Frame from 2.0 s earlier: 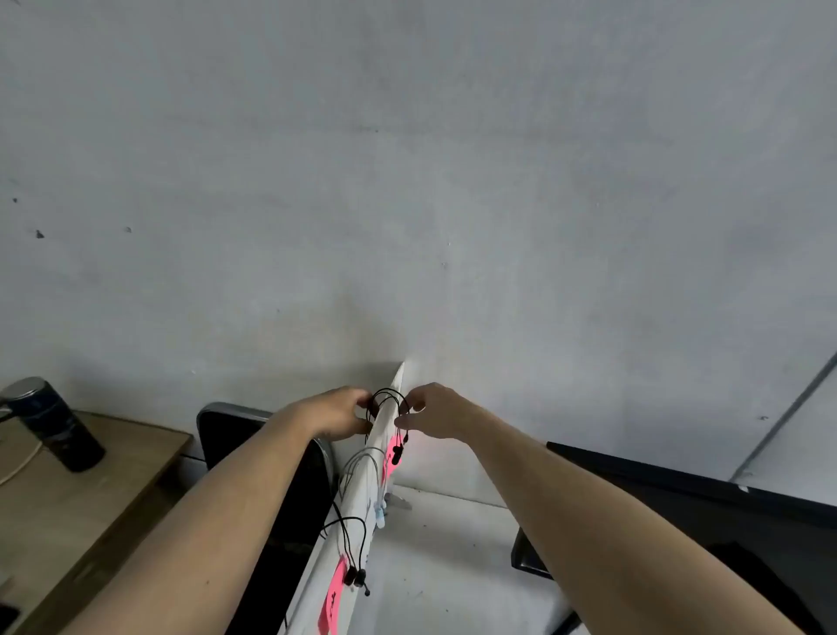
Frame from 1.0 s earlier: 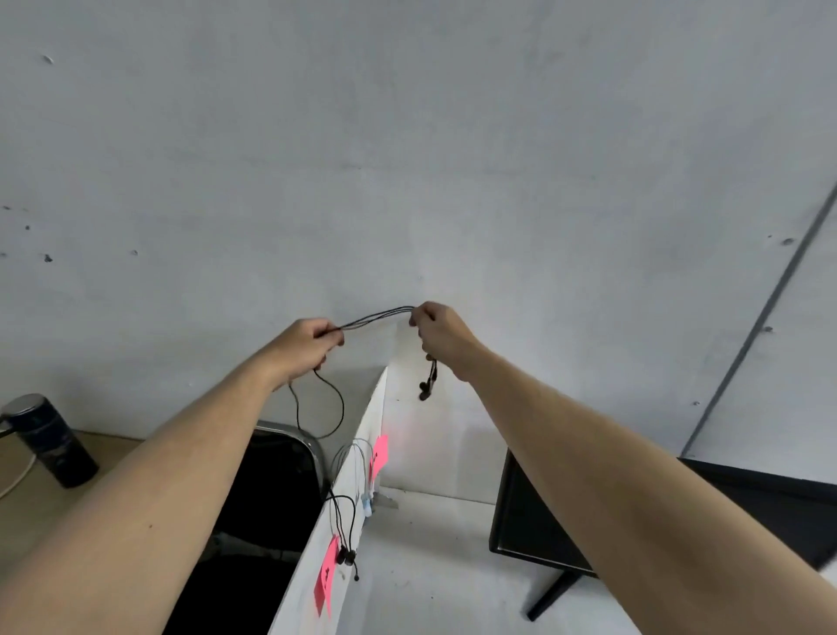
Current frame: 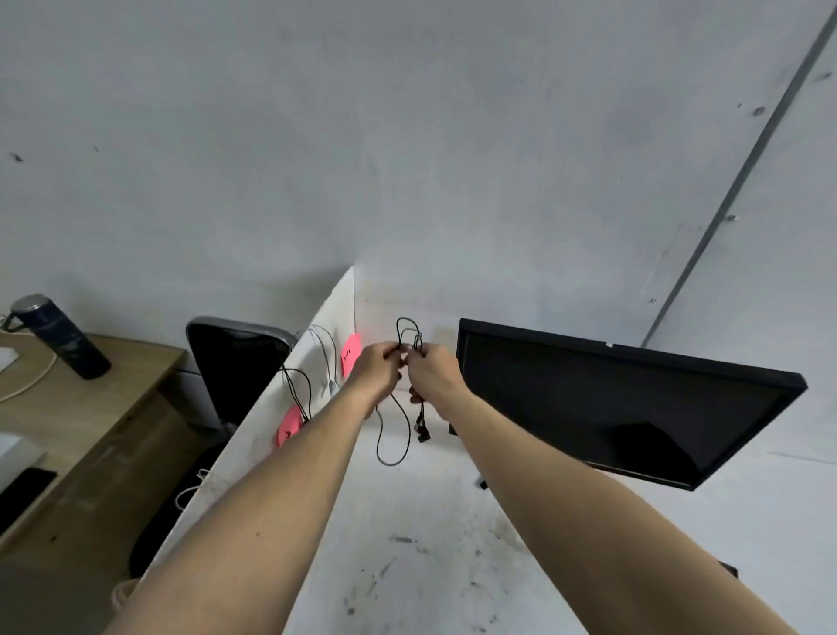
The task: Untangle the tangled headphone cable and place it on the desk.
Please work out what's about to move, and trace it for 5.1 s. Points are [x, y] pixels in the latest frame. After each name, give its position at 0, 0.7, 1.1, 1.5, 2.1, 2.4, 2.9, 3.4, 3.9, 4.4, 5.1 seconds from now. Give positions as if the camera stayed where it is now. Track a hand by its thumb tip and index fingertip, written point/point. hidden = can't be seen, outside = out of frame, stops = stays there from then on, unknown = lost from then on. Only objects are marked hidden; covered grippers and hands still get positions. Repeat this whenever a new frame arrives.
black earphones: [409, 354] [414, 427] [416, 460] [412, 458] stops
light blue earphones: [324, 351] [324, 351] [324, 351] [324, 351] [324, 351] [324, 351] [317, 339] [306, 326] [310, 235] [389, 203] [409, 400]
left hand: [394, 354]/[412, 353] [406, 415]/[406, 413] [397, 425]/[402, 408] [402, 412]/[408, 405] [361, 316]/[376, 316] [289, 306]/[314, 299] [295, 355]/[312, 350] [284, 342]/[291, 344] [253, 249]/[263, 253] [347, 201]/[366, 205] [400, 403]/[402, 418]
right hand: [414, 350]/[403, 358] [424, 420]/[419, 429] [420, 435]/[425, 440] [423, 431]/[421, 434] [390, 360]/[387, 363] [332, 348]/[345, 325] [320, 356]/[329, 343] [320, 330]/[321, 342] [366, 242]/[356, 248] [411, 252]/[403, 263] [415, 411]/[407, 420]

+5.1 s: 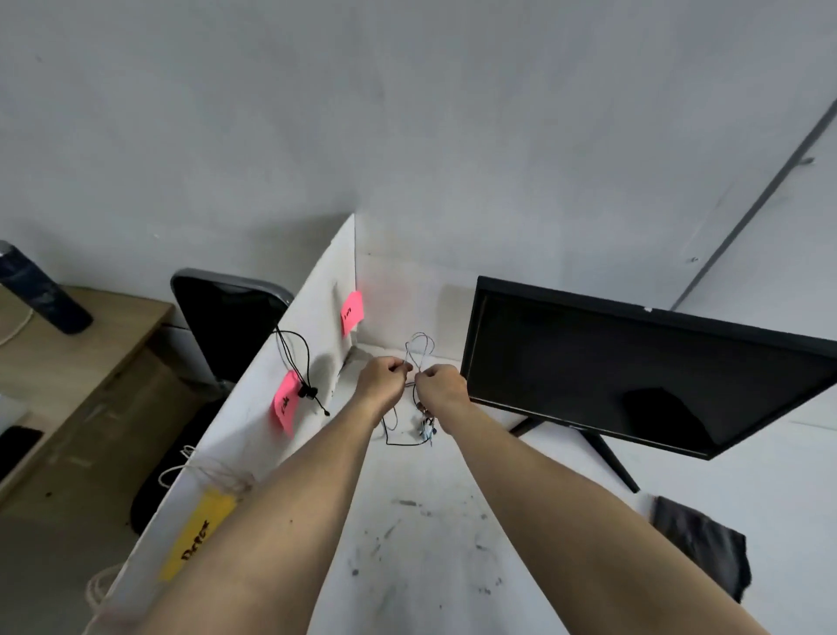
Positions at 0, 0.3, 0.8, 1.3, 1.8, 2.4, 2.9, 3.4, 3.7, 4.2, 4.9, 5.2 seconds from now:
light blue earphones: [417, 364] [410, 391] [406, 427] [411, 434] stops
black earphones: [298, 367] [298, 367] [298, 367] [298, 367] [298, 367] [298, 353] [299, 300] [346, 181] [396, 249] [414, 370] [413, 422] [392, 431]
left hand: [406, 367]/[409, 382] [398, 392]/[401, 392] [396, 395]/[395, 401] [375, 317]/[389, 319] [249, 303]/[283, 283] [278, 351]/[280, 347] [253, 298]/[258, 300] [276, 139]/[282, 138] [375, 238]/[379, 237] [399, 374]/[397, 376] [409, 376]/[388, 383] [406, 365]/[394, 381]
right hand: [423, 376]/[415, 386] [424, 389]/[417, 398] [424, 398]/[423, 400] [385, 356]/[368, 358] [286, 368]/[310, 326] [278, 356]/[287, 351] [300, 293]/[298, 306] [385, 221]/[376, 225] [406, 267]/[398, 272] [428, 369]/[423, 375] [425, 373]/[438, 385] [419, 370]/[429, 394]

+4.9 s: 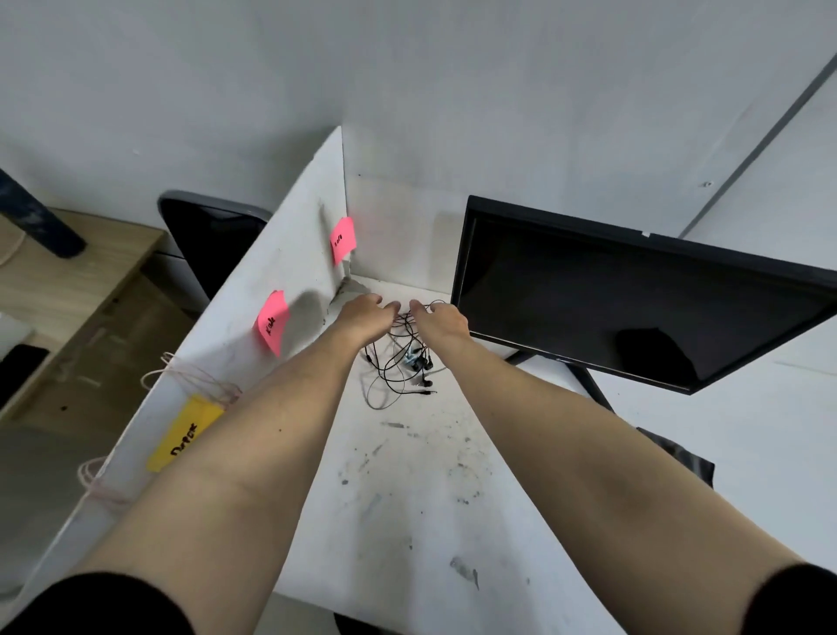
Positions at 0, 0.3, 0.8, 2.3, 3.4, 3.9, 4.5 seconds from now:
black earphones: [404, 351] [380, 361] stops
pink earphones: [192, 378] [192, 378] [192, 378] [146, 328] [415, 281] [411, 342] [387, 374]
left hand: [397, 302]/[377, 309] [391, 287]/[379, 303] [280, 283]/[278, 304] [125, 320]/[130, 326] [384, 289]/[385, 288] [383, 313]/[387, 316] [372, 298]/[382, 287]
right hand: [414, 299]/[427, 313] [405, 294]/[414, 318] [290, 354]/[317, 328] [212, 317]/[205, 328] [430, 309]/[427, 310] [425, 329]/[418, 327] [405, 327]/[409, 308]

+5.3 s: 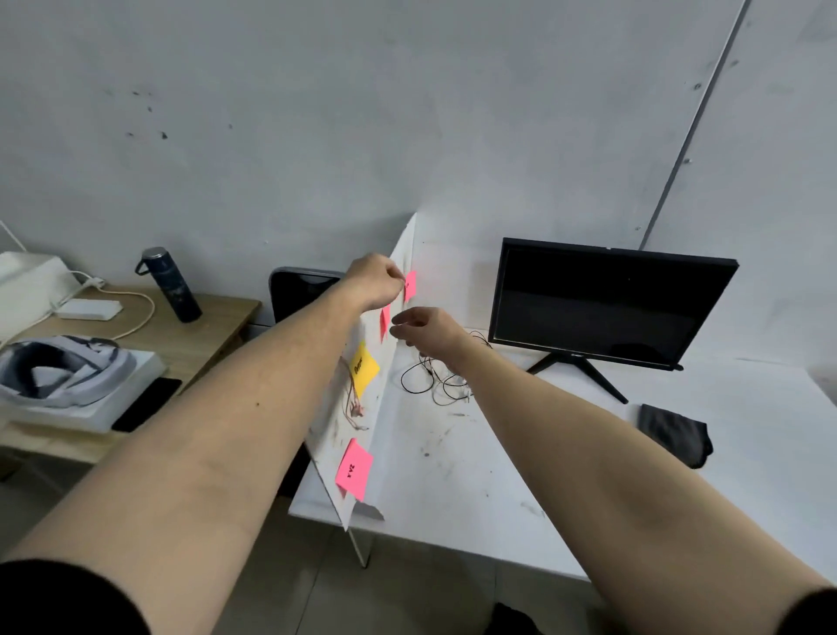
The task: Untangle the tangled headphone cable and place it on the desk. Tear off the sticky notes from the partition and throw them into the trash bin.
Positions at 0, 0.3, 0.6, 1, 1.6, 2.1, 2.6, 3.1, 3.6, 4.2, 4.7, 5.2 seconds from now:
pink earphones: [353, 399] [353, 399] [347, 379] [341, 366] [351, 266] [443, 238] [465, 311] [450, 357] stops
left hand: [397, 280]/[405, 284] [325, 313]/[356, 318] [311, 366]/[336, 351] [331, 367]/[331, 369] [313, 267]/[319, 275] [425, 210]/[436, 215] [458, 288]/[463, 294] [452, 285]/[459, 284] [416, 209]/[417, 208] [405, 226]/[402, 238] stops
right hand: [394, 330]/[394, 323] [354, 363]/[362, 348] [346, 375]/[355, 362] [341, 367]/[350, 368] [380, 278]/[382, 285] [446, 245]/[448, 251] [477, 302]/[476, 305] [475, 314]/[469, 308] [419, 288]/[422, 286] [404, 290]/[410, 289] [408, 286]/[404, 290] [410, 280]/[409, 289]

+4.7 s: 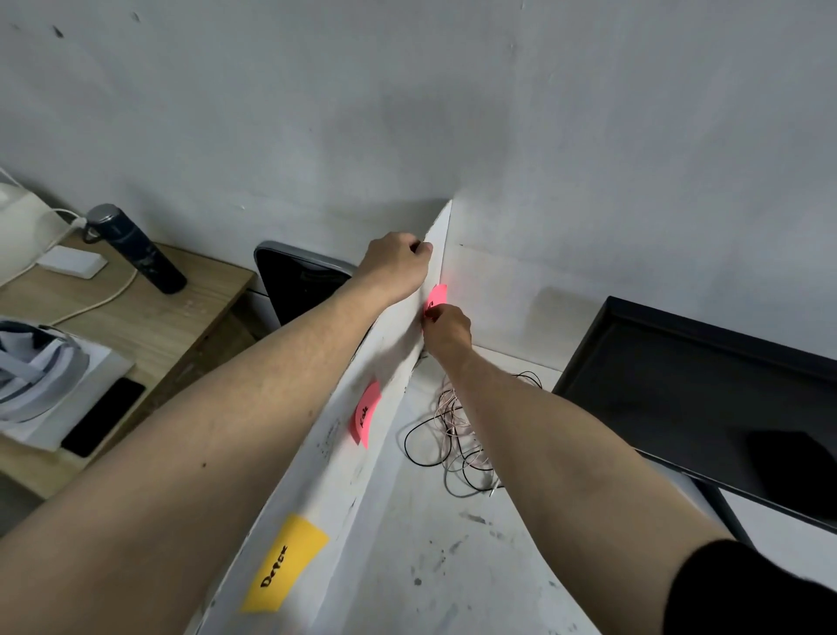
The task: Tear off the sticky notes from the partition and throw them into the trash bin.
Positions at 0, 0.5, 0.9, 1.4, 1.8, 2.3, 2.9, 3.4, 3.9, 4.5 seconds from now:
pink sticky note: [435, 299] [436, 296] [452, 336] [434, 432] [406, 438] [410, 433] [474, 469] [425, 524] [427, 535] [426, 517]
pink sticky note: [365, 412] [365, 412] [365, 412] [365, 412] [365, 412] [368, 405] [448, 463] [413, 529] [417, 533] [418, 514]
left hand: [422, 242]/[407, 265] [422, 241]/[410, 268] [424, 242]/[413, 269] [411, 263]/[397, 288] [397, 290]/[382, 315] [382, 296]/[371, 315] [468, 444]/[453, 403] [405, 536]/[404, 509] [311, 550]/[326, 527] [319, 557]/[332, 512]
right hand: [429, 314]/[424, 315] [434, 304]/[432, 314] [473, 323]/[462, 319] [409, 398]/[409, 374] [380, 399]/[383, 379] [392, 385]/[394, 388] [464, 404]/[450, 437] [402, 512]/[410, 488] [426, 523]/[426, 507] [427, 506]/[427, 487]

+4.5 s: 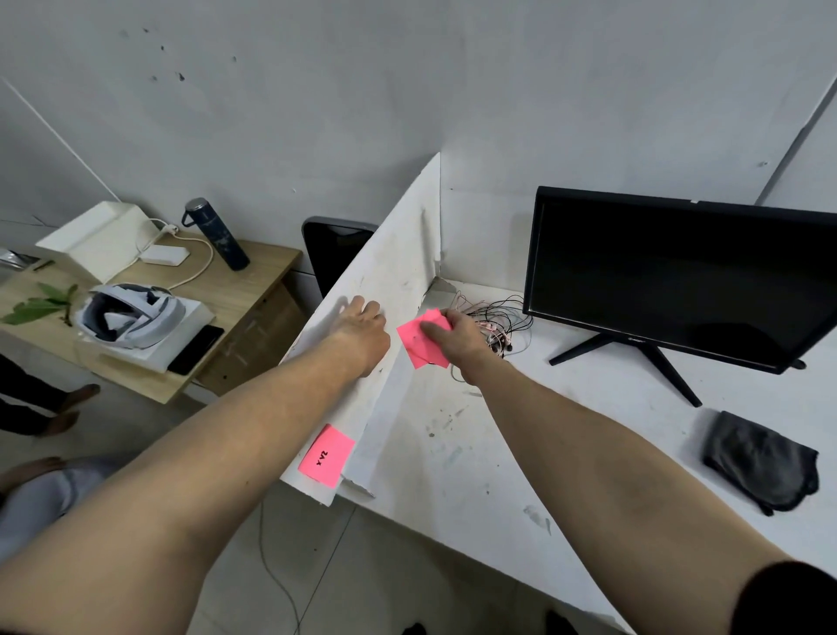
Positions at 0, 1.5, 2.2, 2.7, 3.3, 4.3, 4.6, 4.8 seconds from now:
pink sticky note: [428, 344] [419, 406] [422, 406] [426, 404] [533, 402] [639, 457] [688, 532] [735, 612]
pink sticky note: [421, 336] [411, 397] [413, 396] [417, 394] [519, 400] [636, 455] [684, 531] [731, 612]
yellow sticky note: hidden hidden hidden [359, 471] [484, 420] [613, 439] [654, 536] [700, 618]
pink sticky note marked XYZ: [327, 456] hidden [317, 438] [403, 431] [505, 422] [625, 443] [672, 525] [720, 608]
left hand: [357, 353]/[365, 336] [341, 446]/[352, 436] [344, 450]/[350, 448] [366, 432]/[369, 442] [499, 380]/[490, 384] [645, 443]/[633, 428] [674, 524]/[681, 502] [727, 606]/[734, 582]
right hand: [425, 325]/[426, 320] [414, 390]/[412, 384] [417, 388]/[416, 383] [421, 385]/[419, 379] [518, 377]/[521, 381] [642, 446]/[641, 430] [693, 531]/[701, 507] [741, 608]/[756, 586]

